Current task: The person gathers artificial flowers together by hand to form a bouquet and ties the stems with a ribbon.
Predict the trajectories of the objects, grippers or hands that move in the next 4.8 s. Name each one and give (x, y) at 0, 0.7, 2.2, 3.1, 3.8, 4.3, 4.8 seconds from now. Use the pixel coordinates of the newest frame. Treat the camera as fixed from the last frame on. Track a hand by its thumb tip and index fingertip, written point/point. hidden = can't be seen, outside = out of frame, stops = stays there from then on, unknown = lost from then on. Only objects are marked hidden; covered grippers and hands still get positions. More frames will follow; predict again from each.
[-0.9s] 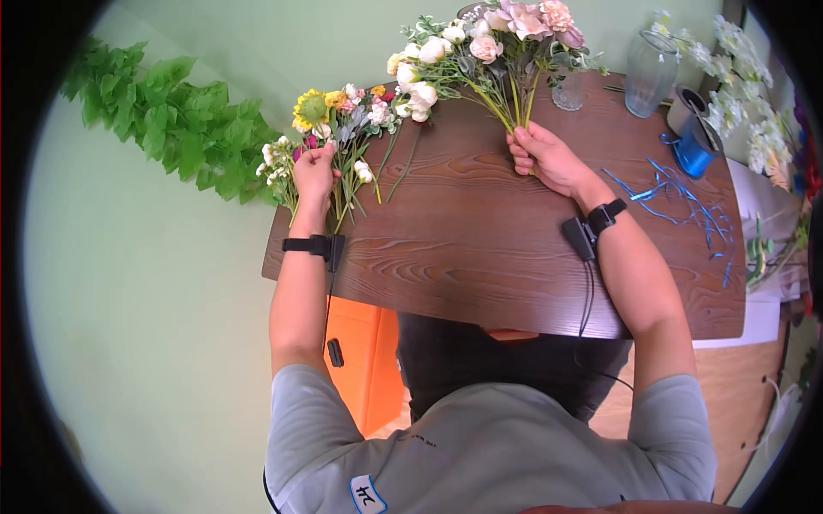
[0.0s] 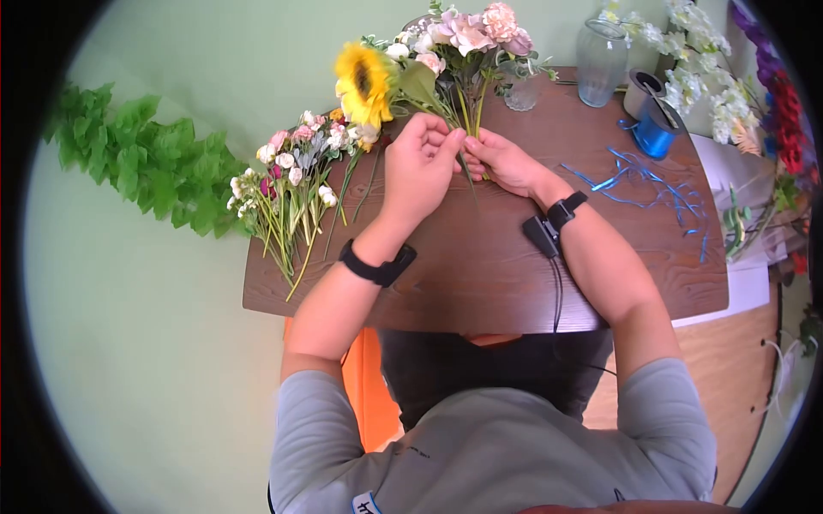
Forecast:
mixed artificial flower bouquet: (457, 64) (451, 65) (433, 70) (400, 73) (370, 98) (357, 125) (364, 124)
yellow artificial sunflower: (364, 85) (403, 45) (413, 65) (335, 95) (324, 134) (323, 163) (327, 156)
left hand: (462, 138)/(453, 134) (461, 112)/(449, 116) (466, 100)/(466, 115) (433, 91)/(428, 117) (425, 109)/(425, 136) (416, 118)/(412, 147) (416, 120)/(411, 147)
right hand: (465, 139)/(463, 150) (467, 140)/(461, 150) (465, 145)/(458, 154) (460, 151)/(446, 165) (459, 157)/(462, 171) (457, 162)/(451, 170) (470, 144)/(471, 147)

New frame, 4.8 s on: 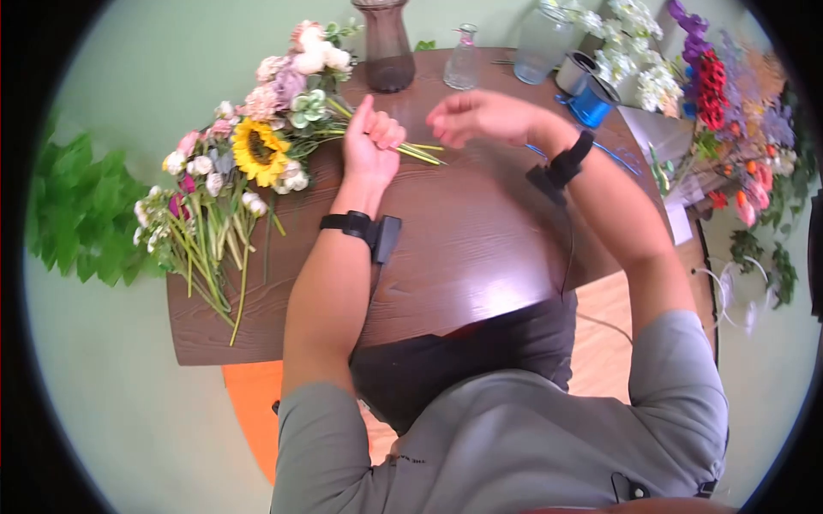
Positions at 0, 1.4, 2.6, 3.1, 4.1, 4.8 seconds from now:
mixed artificial flower bouquet: (306, 105) (311, 102) (319, 92) (319, 96) (298, 105) (273, 112)
yellow artificial sunflower: (260, 149) (259, 144) (267, 132) (268, 136) (263, 152) (244, 158)
thin blue ribbon piece: hidden (598, 90) (384, 110) (401, 111) (432, 115) (403, 151)
left hand: (368, 98)/(363, 130) (371, 98)/(365, 132) (362, 96)/(375, 128) (382, 100)/(379, 125) (385, 92)/(377, 121) (358, 82)/(357, 114)
right hand: (438, 120)/(431, 126) (597, 78)/(595, 82) (390, 119)/(396, 124) (386, 121)/(392, 128) (444, 98)/(444, 109) (408, 172)/(408, 190)

